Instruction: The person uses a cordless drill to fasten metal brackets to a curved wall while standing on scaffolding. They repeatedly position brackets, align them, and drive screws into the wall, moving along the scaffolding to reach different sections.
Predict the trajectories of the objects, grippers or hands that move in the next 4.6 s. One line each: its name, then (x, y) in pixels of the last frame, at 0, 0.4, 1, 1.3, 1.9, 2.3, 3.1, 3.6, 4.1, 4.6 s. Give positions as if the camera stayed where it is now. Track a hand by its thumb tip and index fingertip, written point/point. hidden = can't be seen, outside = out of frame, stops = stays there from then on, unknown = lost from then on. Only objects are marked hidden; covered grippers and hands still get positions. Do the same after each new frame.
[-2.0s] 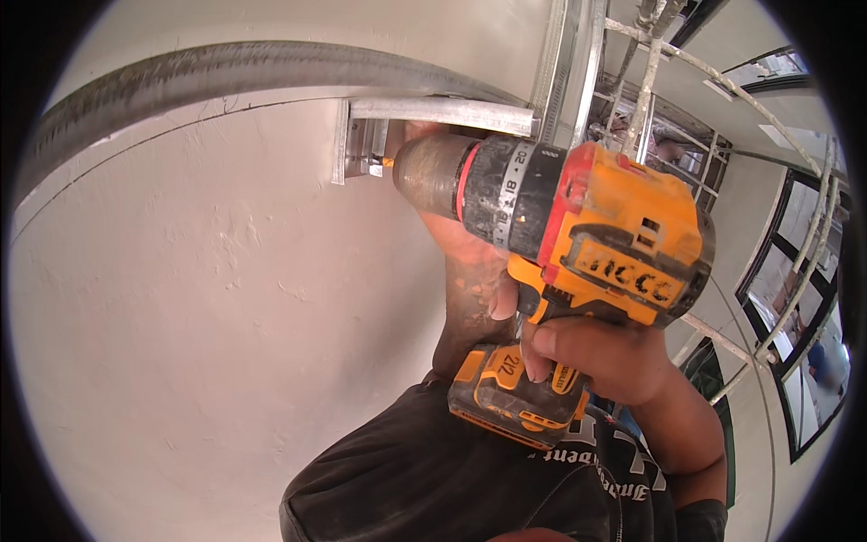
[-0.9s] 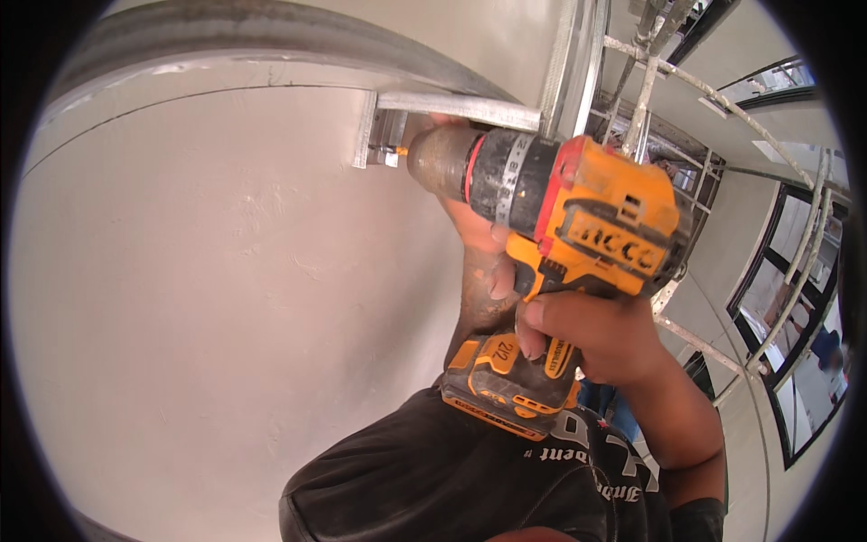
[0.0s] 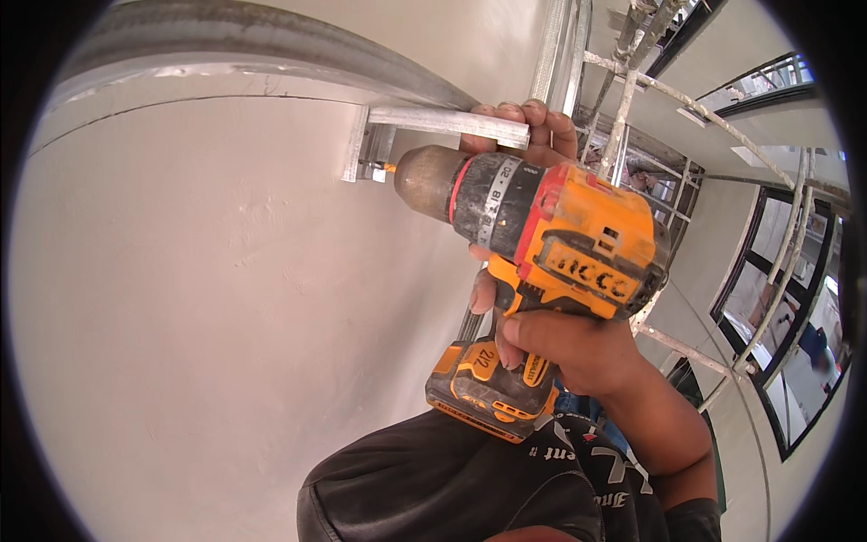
orange and black cordless drill: (549, 244) (550, 239) (549, 245) (543, 248) (534, 243) (532, 241) (535, 236) (615, 368) (628, 428) (654, 425)
L-shaped metal bracket: (423, 123) (420, 126) (416, 136) (420, 135) (415, 140) (421, 140) (443, 125) (580, 258) (645, 342) (667, 325)
left hand: (469, 274)/(473, 133) (476, 262)/(468, 121) (474, 274)/(467, 119) (476, 282)/(467, 123) (473, 263)/(465, 123) (473, 264)/(475, 118) (469, 256)/(488, 93) (592, 387)/(651, 252) (632, 362)/(675, 353) (657, 373)/(676, 344)
right hand: (510, 328)/(484, 249) (515, 329)/(483, 246) (520, 332)/(496, 280) (517, 330)/(496, 278) (513, 323)/(490, 282) (514, 319)/(489, 282) (535, 277)/(500, 231) (720, 358)/(647, 324) (677, 440)/(605, 391) (686, 447)/(633, 386)

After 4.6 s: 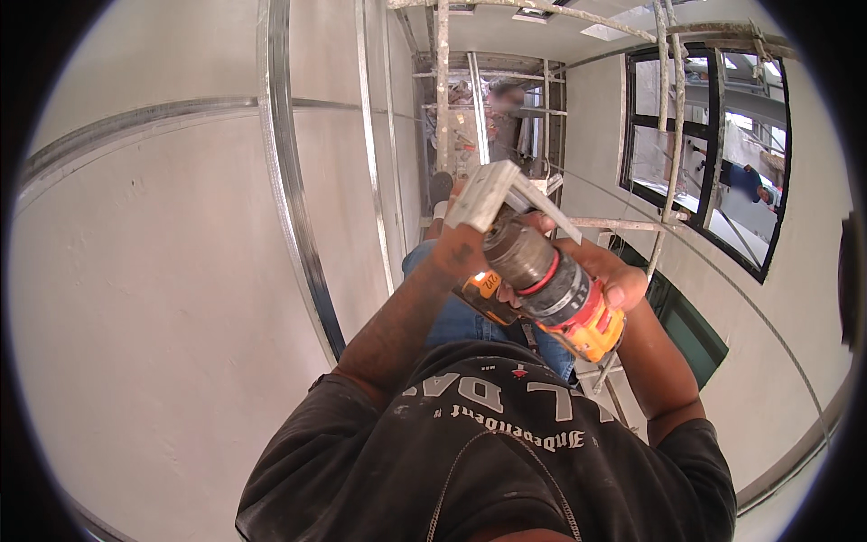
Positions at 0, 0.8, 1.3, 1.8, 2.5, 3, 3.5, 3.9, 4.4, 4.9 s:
orange and black cordless drill: (558, 295) (567, 292) (565, 244) (583, 239) (594, 245) (593, 242) (596, 238) (588, 235) stops
L-shaped metal bracket: (515, 187) (559, 187) (515, 162) (533, 177) (532, 183) (534, 180) (536, 180) (530, 176) stops
left hand: (529, 239)/(541, 203) (564, 229)/(557, 202) (544, 196)/(551, 200) (539, 200)/(545, 206) (539, 207)/(547, 203) (542, 201)/(551, 202) (541, 199)/(558, 189) (537, 197)/(553, 185) stops
right hand: (608, 302)/(516, 267) (611, 288)/(534, 257) (551, 258)/(555, 227) (554, 263)/(579, 240) (571, 274)/(607, 229) (572, 270)/(610, 219) (575, 267)/(612, 217) (569, 265)/(609, 209) (568, 263)/(604, 207) (565, 264)/(602, 207)

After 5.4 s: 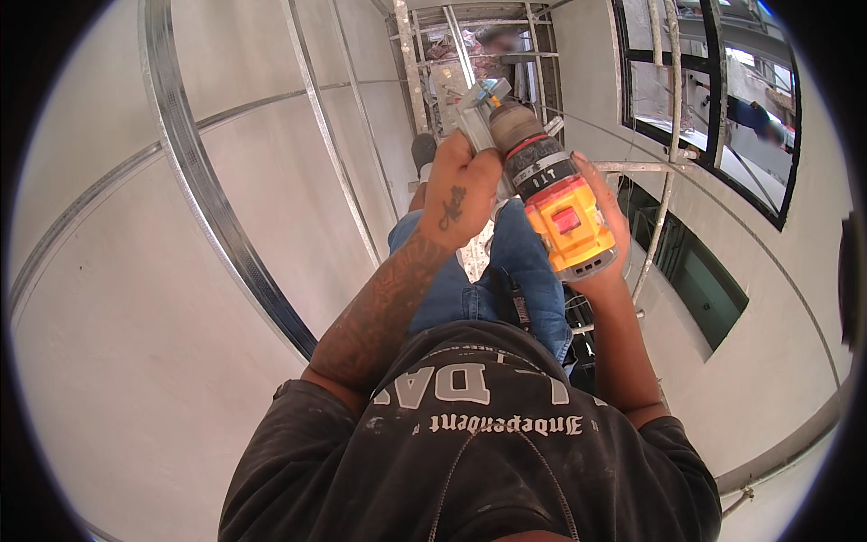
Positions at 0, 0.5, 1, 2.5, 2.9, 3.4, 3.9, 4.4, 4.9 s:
orange and black cordless drill: (553, 194) (559, 189) (559, 191) (536, 220) (510, 263) (502, 282) (526, 250) (524, 195) (535, 175)
L-shaped metal bracket: (478, 130) (482, 128) (482, 129) (402, 102) (484, 93) (520, 120) (444, 118) (383, 151) (375, 130)
left hand: (492, 150)/(512, 135) (497, 152)/(513, 138) (493, 152)/(510, 138) (422, 100)/(433, 85) (495, 112)/(524, 98) (530, 141)/(555, 137) (454, 120)/(474, 104) (400, 155)/(413, 129) (406, 127)/(408, 106)
right hand: (532, 235)/(571, 157) (538, 231)/(579, 153) (537, 229)/(577, 154) (519, 280)/(554, 182) (536, 236)/(482, 232) (523, 282)/(483, 245) (551, 252)/(509, 211) (560, 211)/(525, 161) (571, 202)/(545, 147)

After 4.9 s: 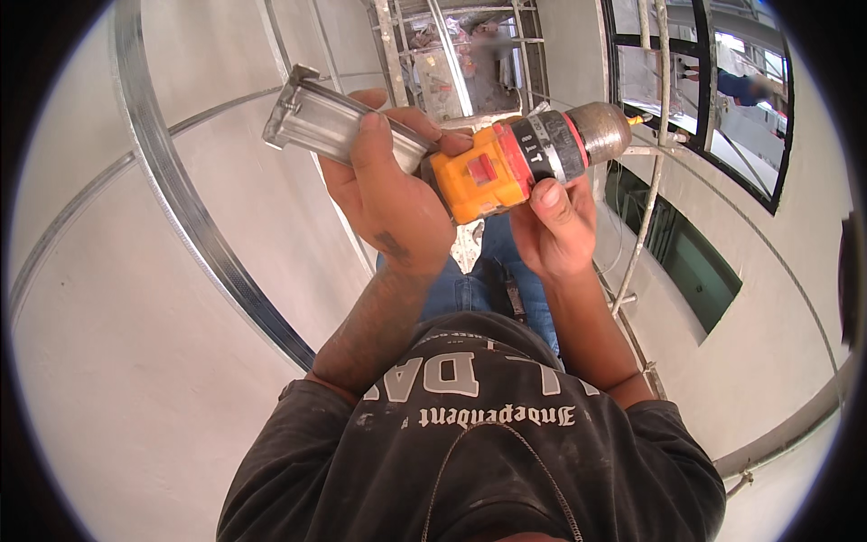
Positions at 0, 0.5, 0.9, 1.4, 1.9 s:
orange and black cordless drill: (512, 163) (531, 176) (516, 219) (513, 225) (520, 220)
L-shaped metal bracket: (339, 125) (373, 105) (464, 139) (508, 163) (507, 147)
left hand: (370, 119)/(374, 96) (393, 111)/(414, 92) (477, 163)/(496, 155) (513, 167)/(537, 184) (517, 152)/(535, 150)
right hand: (551, 190)/(522, 132) (554, 172)/(518, 128) (528, 197)/(495, 168) (558, 152)/(505, 153) (558, 155)/(558, 133)

